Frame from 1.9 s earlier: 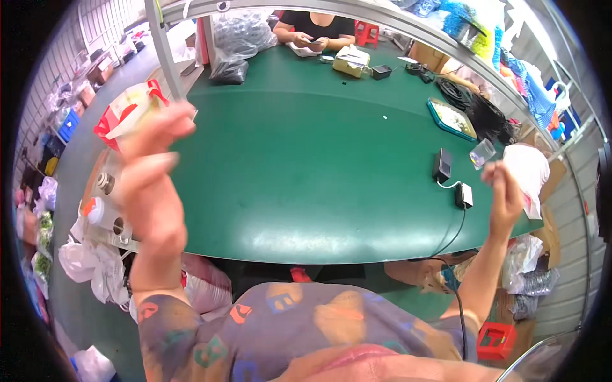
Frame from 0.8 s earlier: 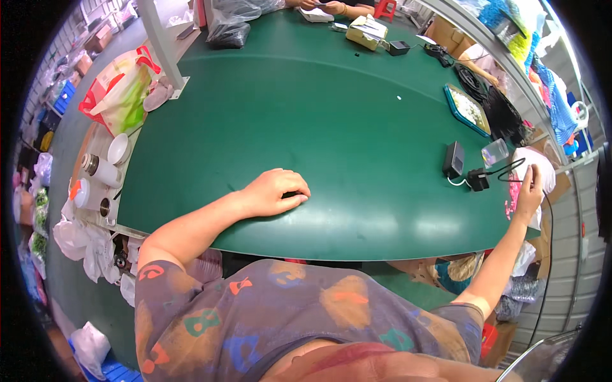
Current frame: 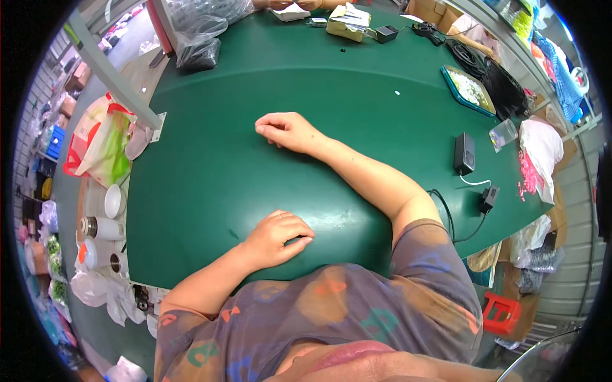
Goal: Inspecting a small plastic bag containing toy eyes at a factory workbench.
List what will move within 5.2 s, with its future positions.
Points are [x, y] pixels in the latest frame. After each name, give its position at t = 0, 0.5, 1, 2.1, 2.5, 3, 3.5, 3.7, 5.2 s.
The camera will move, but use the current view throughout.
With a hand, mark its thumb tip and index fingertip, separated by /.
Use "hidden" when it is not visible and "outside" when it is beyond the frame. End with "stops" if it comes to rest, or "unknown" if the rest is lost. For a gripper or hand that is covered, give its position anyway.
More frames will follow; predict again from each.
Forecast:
left hand: [307, 242]/[310, 238] [302, 236]/[304, 232] [283, 73]/[287, 70] [287, 94]/[294, 102] stops
right hand: [263, 133]/[259, 133] [260, 145]/[256, 142] [272, 116]/[264, 120] [282, 119]/[273, 120] stops

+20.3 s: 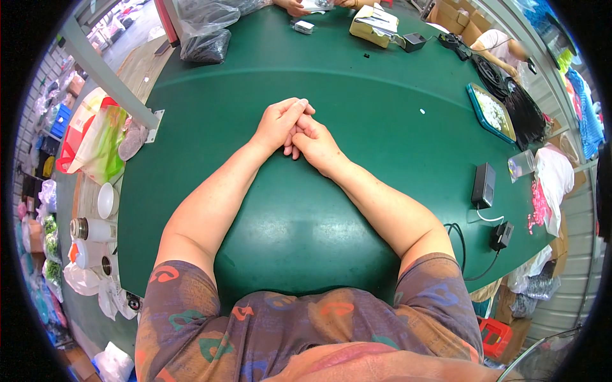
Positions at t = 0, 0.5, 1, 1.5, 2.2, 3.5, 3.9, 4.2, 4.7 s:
small clear plastic bag of toy eyes with white label: [303, 28] [303, 28] [303, 28] [303, 28] [303, 28] [305, 96] [301, 91] [314, 90] [316, 89]

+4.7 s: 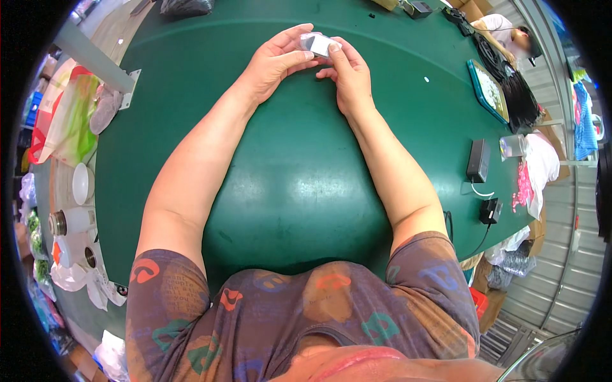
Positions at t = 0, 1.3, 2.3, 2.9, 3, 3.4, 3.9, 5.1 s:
small clear plastic bag of toy eyes with white label: [318, 45] [312, 42] [301, 33] [319, 48] [319, 48] [316, 42] [315, 48] [312, 49]
left hand: [309, 52]/[314, 30] [313, 53]/[311, 33] [289, 34]/[308, 32] [307, 42]/[317, 37] [305, 41]/[315, 37] [298, 41]/[299, 28] [303, 49]/[303, 34] [303, 52]/[304, 37]
right hand: [331, 46]/[328, 38] [319, 56]/[325, 36] [317, 56]/[313, 45] [336, 46]/[324, 41] [335, 47]/[324, 42] [331, 49]/[324, 42] [327, 52]/[323, 44] [325, 52]/[321, 45]

